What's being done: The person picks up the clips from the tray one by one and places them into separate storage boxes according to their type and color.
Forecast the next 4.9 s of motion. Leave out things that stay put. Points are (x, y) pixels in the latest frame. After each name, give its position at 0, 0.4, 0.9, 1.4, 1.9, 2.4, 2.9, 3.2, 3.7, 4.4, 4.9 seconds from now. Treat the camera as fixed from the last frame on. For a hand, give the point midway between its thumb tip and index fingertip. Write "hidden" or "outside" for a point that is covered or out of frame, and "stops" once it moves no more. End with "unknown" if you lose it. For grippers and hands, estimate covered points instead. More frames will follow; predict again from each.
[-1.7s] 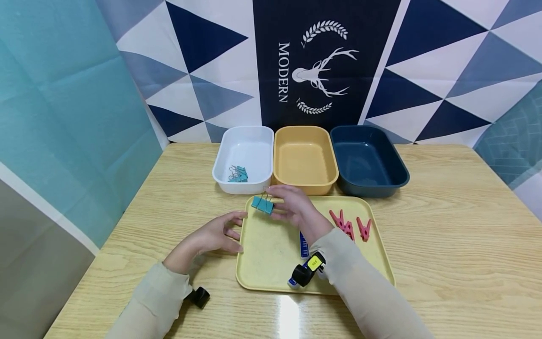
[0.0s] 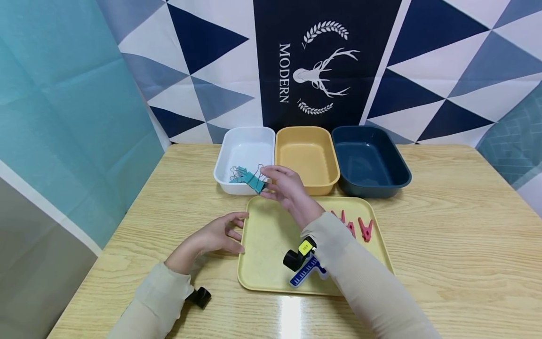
teal binder clip: (255, 183) (254, 178) (254, 173) (253, 170) (250, 167) (261, 171) stops
right hand: (270, 169) (270, 165) (270, 160) (267, 158) (266, 155) (269, 153) (271, 153) (274, 154) (275, 157) (280, 163) (287, 167)

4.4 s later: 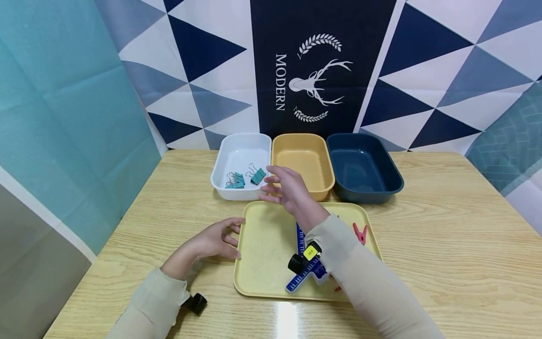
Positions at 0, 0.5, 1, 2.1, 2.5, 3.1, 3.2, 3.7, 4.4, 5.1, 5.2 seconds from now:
blue piano-key clip: (301, 237) (301, 237) (301, 237) (301, 237) (301, 237) (301, 237) (301, 237) (301, 237) (299, 229) (299, 223) (298, 222)
right hand: (276, 168) (283, 173) (291, 177) (307, 191) (312, 195) (323, 206) (324, 208) (318, 224) (317, 227) (319, 218) (319, 217)

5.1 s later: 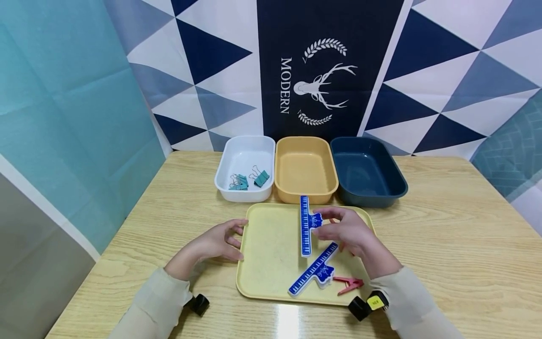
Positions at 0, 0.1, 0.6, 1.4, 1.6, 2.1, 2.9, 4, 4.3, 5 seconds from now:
blue piano-key clip: (306, 225) (305, 224) (303, 213) (310, 190) (310, 187) (308, 180) (307, 170) (303, 165) (302, 164) (302, 179)
right hand: (323, 220) (322, 220) (321, 210) (328, 188) (327, 185) (325, 179) (323, 170) (319, 164) (318, 165) (324, 163)

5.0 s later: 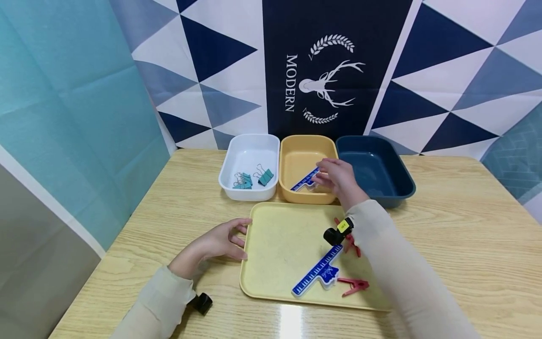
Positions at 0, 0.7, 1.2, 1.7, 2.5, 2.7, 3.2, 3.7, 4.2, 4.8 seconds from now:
right hand: (330, 162) (333, 161) (336, 164) (338, 171) (339, 185) (341, 188) (342, 198) (345, 208) (345, 217) (345, 236)

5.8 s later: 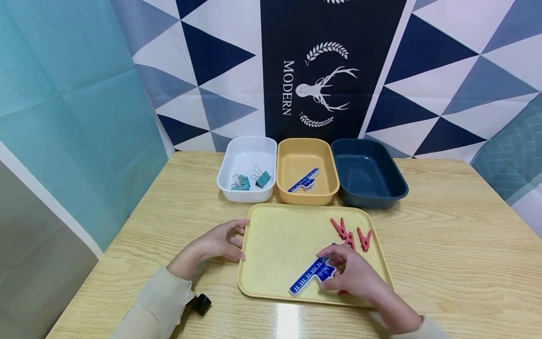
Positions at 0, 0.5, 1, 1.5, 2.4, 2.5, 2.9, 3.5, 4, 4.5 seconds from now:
blue piano-key clip: (314, 269) (317, 260) (315, 251) (318, 238) (323, 209) (323, 208) (322, 204) (318, 196) (315, 187) (312, 183)
right hand: (327, 271) (329, 265) (330, 251) (334, 239) (340, 212) (340, 211) (338, 206) (333, 198) (328, 190) (324, 187)

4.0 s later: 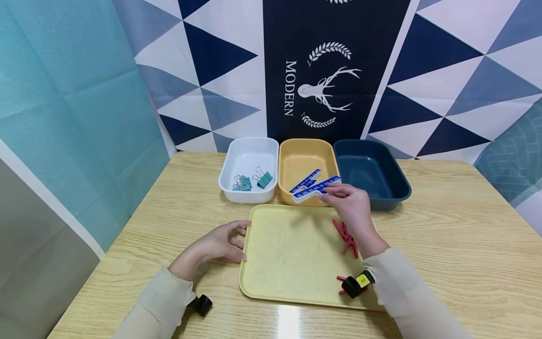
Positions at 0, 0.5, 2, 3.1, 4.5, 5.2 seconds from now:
blue piano-key clip: (317, 188) (314, 184) (312, 173) (302, 183) (297, 177) (297, 177)
right hand: (331, 192) (326, 188) (322, 178) (315, 172) (337, 167) (341, 174)

